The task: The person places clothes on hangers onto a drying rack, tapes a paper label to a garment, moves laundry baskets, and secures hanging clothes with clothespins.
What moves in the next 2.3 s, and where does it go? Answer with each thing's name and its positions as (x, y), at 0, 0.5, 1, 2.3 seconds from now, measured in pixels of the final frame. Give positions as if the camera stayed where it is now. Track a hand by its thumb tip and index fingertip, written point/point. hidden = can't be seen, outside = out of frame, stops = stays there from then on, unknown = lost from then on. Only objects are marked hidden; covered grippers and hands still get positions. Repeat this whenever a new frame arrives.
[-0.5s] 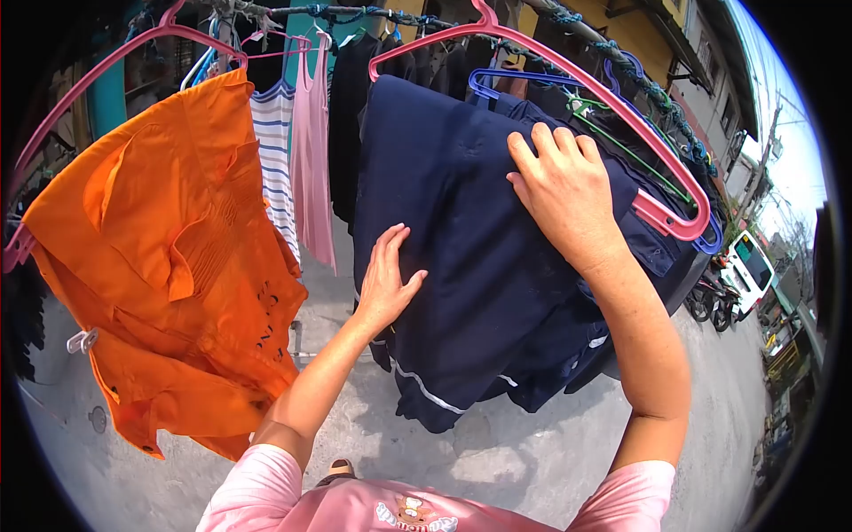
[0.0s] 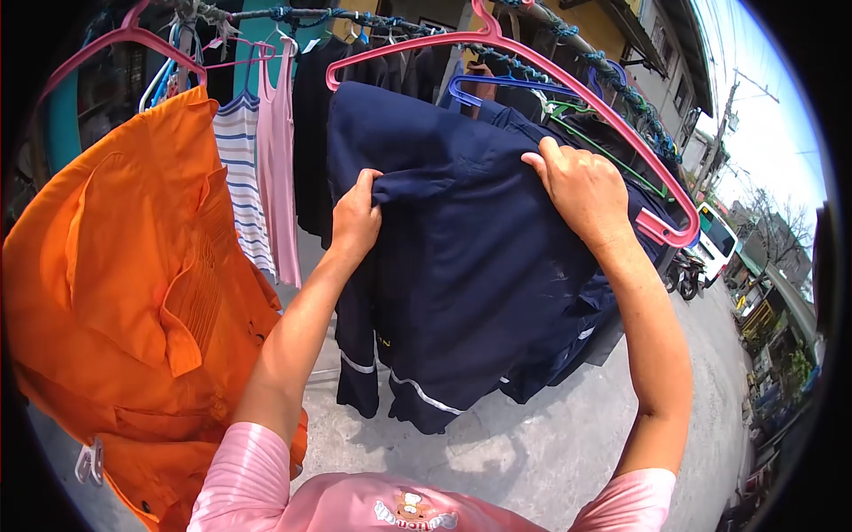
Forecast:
navy trousers on a pink hanger: (473, 233) (477, 236) (479, 233) (491, 229)
left hand: (369, 199)/(375, 176) (379, 239)/(375, 201) (401, 253)/(390, 210) (468, 309)/(443, 220)
right hand: (533, 168)/(560, 169) (525, 52)/(534, 50) (535, 38)/(546, 35) (448, 17)/(443, 7)

